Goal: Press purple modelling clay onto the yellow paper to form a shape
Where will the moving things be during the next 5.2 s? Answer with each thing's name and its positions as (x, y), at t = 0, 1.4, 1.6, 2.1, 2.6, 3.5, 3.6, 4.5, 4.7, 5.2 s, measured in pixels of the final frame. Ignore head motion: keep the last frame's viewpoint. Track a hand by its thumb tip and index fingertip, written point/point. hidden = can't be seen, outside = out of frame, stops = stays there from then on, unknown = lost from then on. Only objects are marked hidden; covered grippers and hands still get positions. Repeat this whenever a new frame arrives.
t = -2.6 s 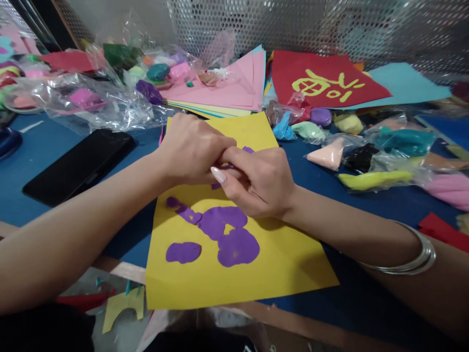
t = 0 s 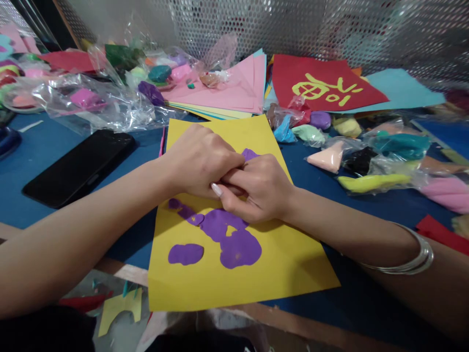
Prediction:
left hand: (233, 182)/(219, 173) (223, 182)/(215, 174) stops

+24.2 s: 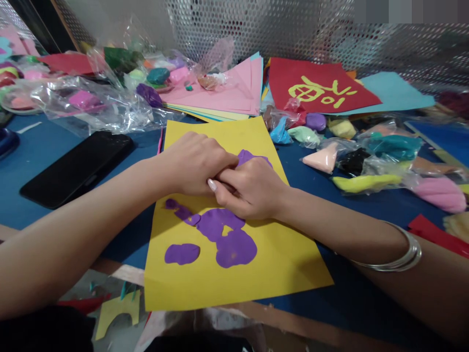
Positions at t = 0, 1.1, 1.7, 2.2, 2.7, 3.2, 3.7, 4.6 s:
left hand: (221, 181)/(214, 177) (233, 161)/(219, 161) (241, 175)/(216, 170) (241, 180)/(218, 171) (251, 182)/(214, 170) (245, 156)/(214, 168) (237, 151)/(219, 164) (253, 190)/(213, 175)
right hand: (211, 184)/(223, 192) (218, 173)/(225, 176) (225, 161)/(246, 184) (227, 166)/(262, 183) (219, 182)/(239, 175) (222, 163)/(235, 156) (225, 155)/(226, 116) (212, 192)/(238, 195)

